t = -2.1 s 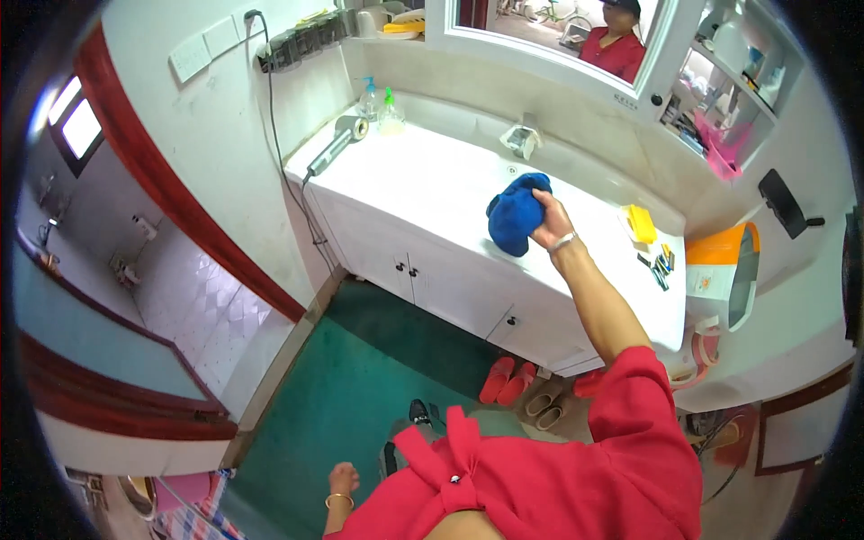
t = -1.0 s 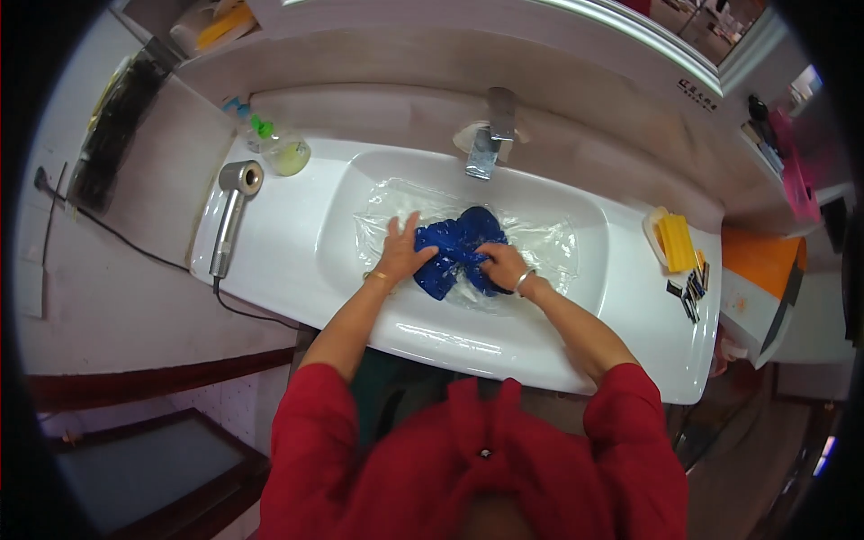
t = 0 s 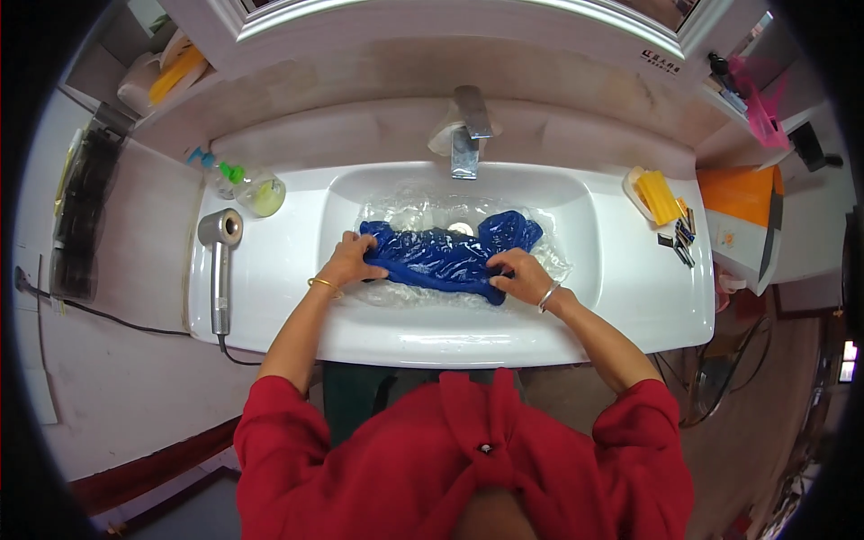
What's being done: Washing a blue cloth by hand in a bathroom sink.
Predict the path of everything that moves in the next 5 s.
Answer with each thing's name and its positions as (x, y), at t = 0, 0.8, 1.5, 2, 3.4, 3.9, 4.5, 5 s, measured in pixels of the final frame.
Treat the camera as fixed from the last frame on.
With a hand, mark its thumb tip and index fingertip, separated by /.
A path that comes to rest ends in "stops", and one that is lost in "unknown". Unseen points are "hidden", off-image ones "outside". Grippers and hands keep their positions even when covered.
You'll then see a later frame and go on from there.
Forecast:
blue cloth: (443, 256) (485, 248) (446, 244) (471, 226) (472, 187) (426, 199) (446, 231) (437, 254)
left hand: (382, 268)/(370, 242) (465, 242)/(457, 224) (408, 290)/(426, 269) (371, 202)/(384, 190) (385, 137)/(389, 133) (439, 148)/(419, 97) (418, 249)/(423, 200) (404, 232)/(419, 219)
right hand: (495, 279)/(495, 259) (505, 221)/(501, 219) (504, 293)/(498, 273) (564, 201)/(562, 203) (564, 154)/(563, 149) (430, 149)/(439, 138) (510, 244)/(505, 246) (471, 239)/(436, 240)

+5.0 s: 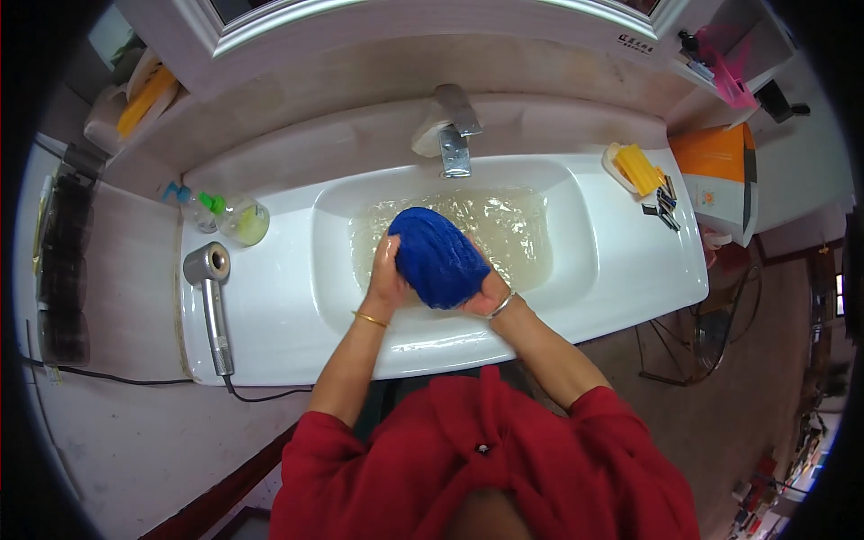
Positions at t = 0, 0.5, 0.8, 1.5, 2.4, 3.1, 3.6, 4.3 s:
blue cloth: (436, 256) (433, 249) (442, 239) (451, 245) (453, 274) (579, 219) (608, 230) (603, 228)
left hand: (400, 240)/(413, 225) (400, 197)/(424, 200) (447, 201)/(445, 198) (425, 204)/(445, 185) (466, 256)/(458, 251) (444, 251)/(442, 243) (442, 251)/(442, 242) (445, 236)/(449, 230)
right hand: (467, 237)/(432, 244) (448, 261)/(420, 254) (427, 273)/(430, 259) (466, 250)/(442, 265) (435, 295)/(440, 279) (571, 246)/(570, 233) (601, 248)/(601, 240) (601, 246)/(598, 239)

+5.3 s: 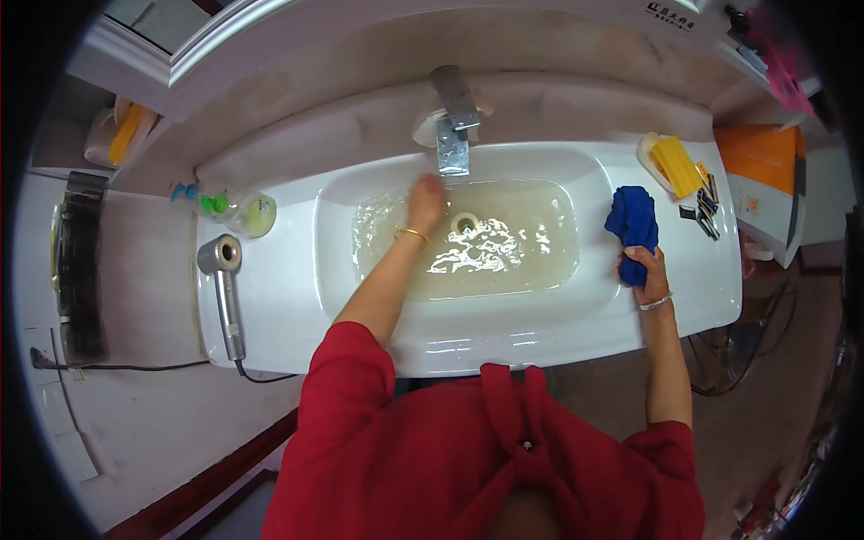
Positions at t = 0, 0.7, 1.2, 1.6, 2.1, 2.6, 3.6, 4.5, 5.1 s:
left hand: (433, 184)/(428, 184) (510, 187)/(508, 172) (526, 264)/(535, 235) (468, 270)/(487, 261) (422, 256)/(428, 229) (435, 221)/(424, 202) (413, 192)/(417, 196) (499, 199)/(501, 209) (405, 121)/(420, 126)

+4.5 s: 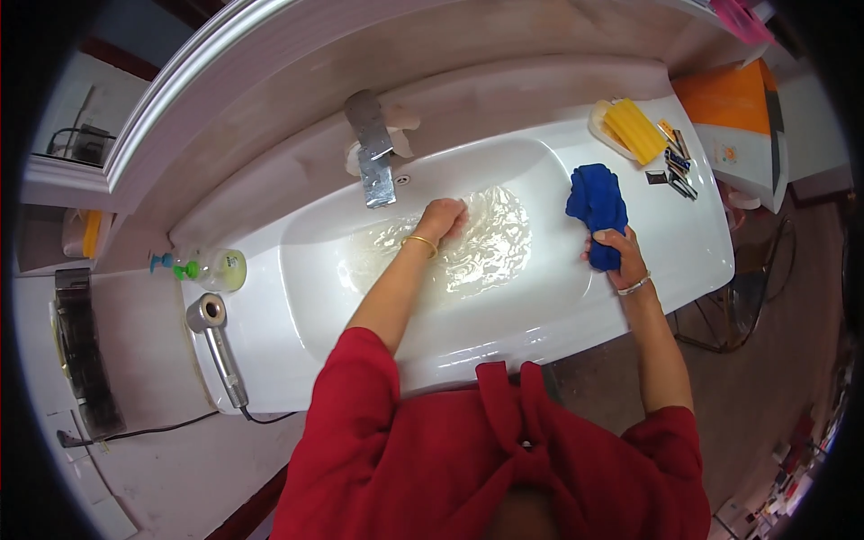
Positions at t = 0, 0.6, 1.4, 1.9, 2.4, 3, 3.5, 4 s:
left hand: (457, 204)/(462, 213) (327, 161)/(344, 160) (545, 273)/(538, 238) (560, 280)/(554, 233) (560, 239)/(558, 243) (556, 319)/(556, 288) (538, 252)/(524, 205) (351, 211)/(363, 217)

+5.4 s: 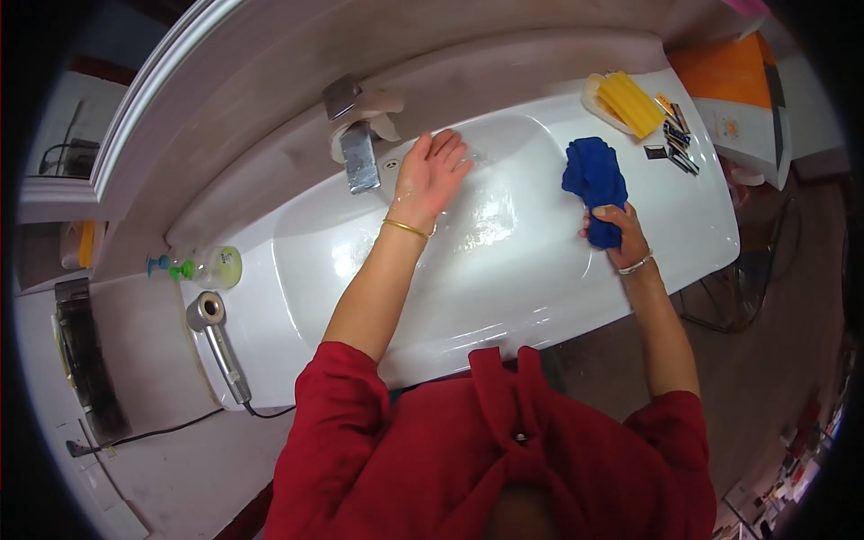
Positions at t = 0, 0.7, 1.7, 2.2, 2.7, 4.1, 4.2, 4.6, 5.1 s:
blue cloth: (595, 185) (596, 186) (595, 185) (598, 186) (598, 186) (589, 189) (591, 190) (594, 190) (466, 259)
left hand: (424, 138)/(450, 135) (502, 141)/(519, 142) (365, 184)/(380, 195) (375, 272)/(366, 277) (402, 276)/(400, 285) (387, 236)/(365, 223) (387, 230)/(388, 221) (350, 266)/(367, 273) (433, 277)/(411, 240)
right hand: (600, 211)/(594, 203) (600, 213)/(593, 205) (603, 211)/(594, 204) (605, 210)/(594, 202) (603, 210)/(595, 201) (600, 217)/(589, 208) (600, 219)/(589, 210) (604, 218)/(590, 211) (469, 286)/(474, 263)

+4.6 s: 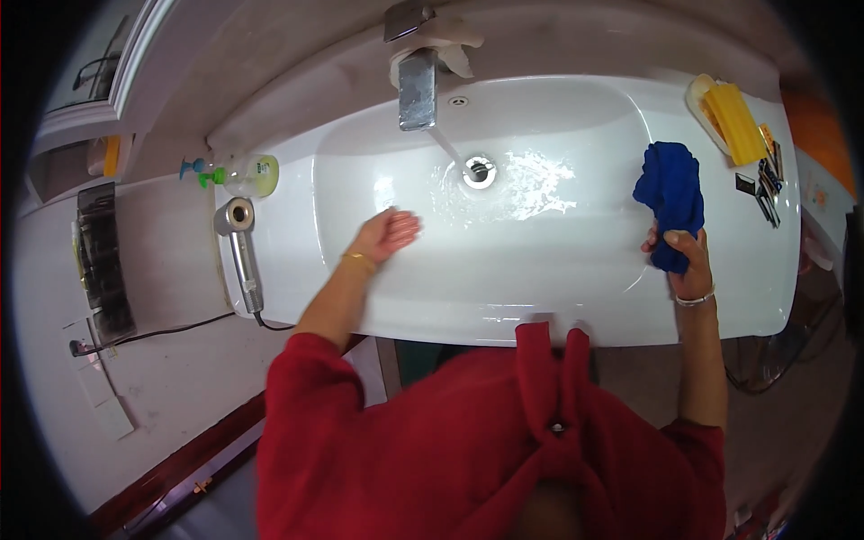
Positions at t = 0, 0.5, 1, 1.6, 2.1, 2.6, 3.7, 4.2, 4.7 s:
blue cloth: (671, 200) (512, 226) (353, 199) (626, 275) (573, 109) (652, 213) (538, 196) (490, 176) (511, 182)
left hand: (392, 197)/(408, 209) (470, 238)/(459, 189) (360, 216)/(366, 182) (613, 297)/(647, 277) (572, 124)/(572, 83) (626, 265)/(654, 266) (525, 224)/(529, 203) (442, 173)/(429, 169) (501, 182)/(496, 160)
right hand: (672, 235)/(659, 220) (508, 257)/(520, 233) (517, 241)/(521, 222) (669, 285)/(671, 273) (689, 298)/(689, 289) (699, 295)/(701, 286) (560, 156)/(539, 160) (530, 153)/(524, 148) (542, 157)/(545, 163)

